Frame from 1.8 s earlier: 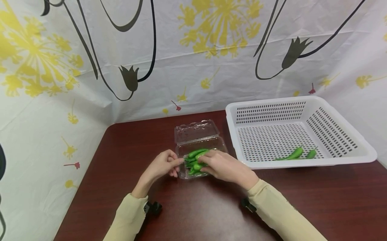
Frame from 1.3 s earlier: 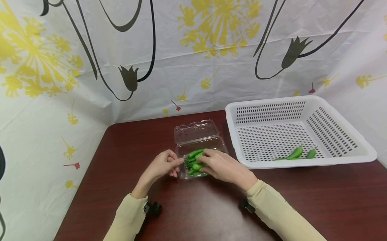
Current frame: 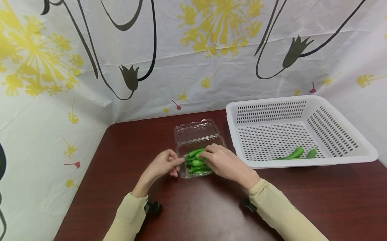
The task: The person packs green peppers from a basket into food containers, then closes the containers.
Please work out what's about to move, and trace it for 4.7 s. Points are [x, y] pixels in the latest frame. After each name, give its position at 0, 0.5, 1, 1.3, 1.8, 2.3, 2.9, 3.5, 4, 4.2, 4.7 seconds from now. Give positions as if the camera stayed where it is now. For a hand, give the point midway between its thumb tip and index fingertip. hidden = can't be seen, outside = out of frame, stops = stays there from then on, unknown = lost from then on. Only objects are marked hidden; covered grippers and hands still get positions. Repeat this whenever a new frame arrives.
right hand: [205, 159] [207, 156] [211, 151] [215, 147] [224, 139] [232, 135] [239, 132] [245, 134] [250, 137] [252, 138] [257, 139]

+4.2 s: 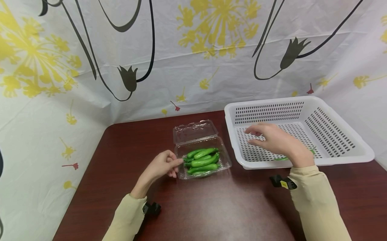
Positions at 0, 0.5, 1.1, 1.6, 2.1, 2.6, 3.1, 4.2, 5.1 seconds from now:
green pepper: [283, 159] [283, 159] [283, 159] [283, 159] [283, 159] [283, 159] [283, 159] [290, 156] [282, 148]
right hand: [250, 138] [255, 140] [260, 144] [265, 143] [273, 145] [279, 146] [287, 147] [289, 150] [290, 151]

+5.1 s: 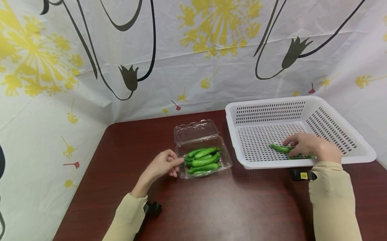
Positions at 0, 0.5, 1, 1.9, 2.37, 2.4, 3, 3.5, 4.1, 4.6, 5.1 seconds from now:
green pepper: [285, 149] [285, 152] [283, 149] [280, 143] [279, 140] [279, 140] [279, 137] [276, 135] [272, 133] [266, 133] [260, 134]

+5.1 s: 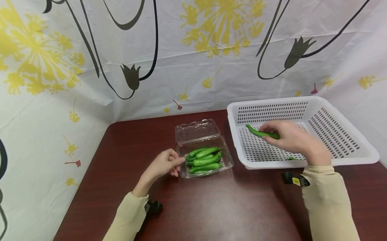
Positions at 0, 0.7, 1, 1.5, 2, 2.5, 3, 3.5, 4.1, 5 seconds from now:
green pepper: [262, 135] [253, 136] [249, 136] [245, 138] [240, 139] [236, 140] [231, 142] [228, 143] [220, 146] [210, 153]
right hand: [265, 137] [256, 138] [253, 139] [248, 140] [244, 141] [240, 142] [236, 144] [233, 145] [225, 148] [217, 154]

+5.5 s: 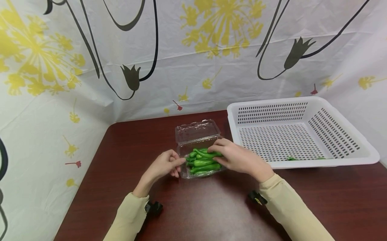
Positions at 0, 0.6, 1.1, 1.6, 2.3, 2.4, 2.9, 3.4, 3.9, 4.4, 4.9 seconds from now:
green pepper: [207, 155] [205, 158] [203, 161] [200, 164] [199, 167] [199, 167] [198, 168] stops
right hand: [215, 156] [212, 159] [209, 162] [206, 166] [203, 168] [203, 168] [204, 169] [202, 169] [203, 169] [205, 170] [207, 169]

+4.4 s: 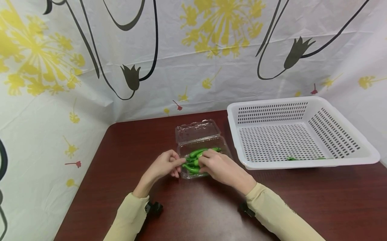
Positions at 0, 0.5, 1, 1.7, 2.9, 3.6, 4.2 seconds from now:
right hand: [205, 170] [207, 168] [208, 166] [216, 155] [231, 143] [238, 139] [245, 136]

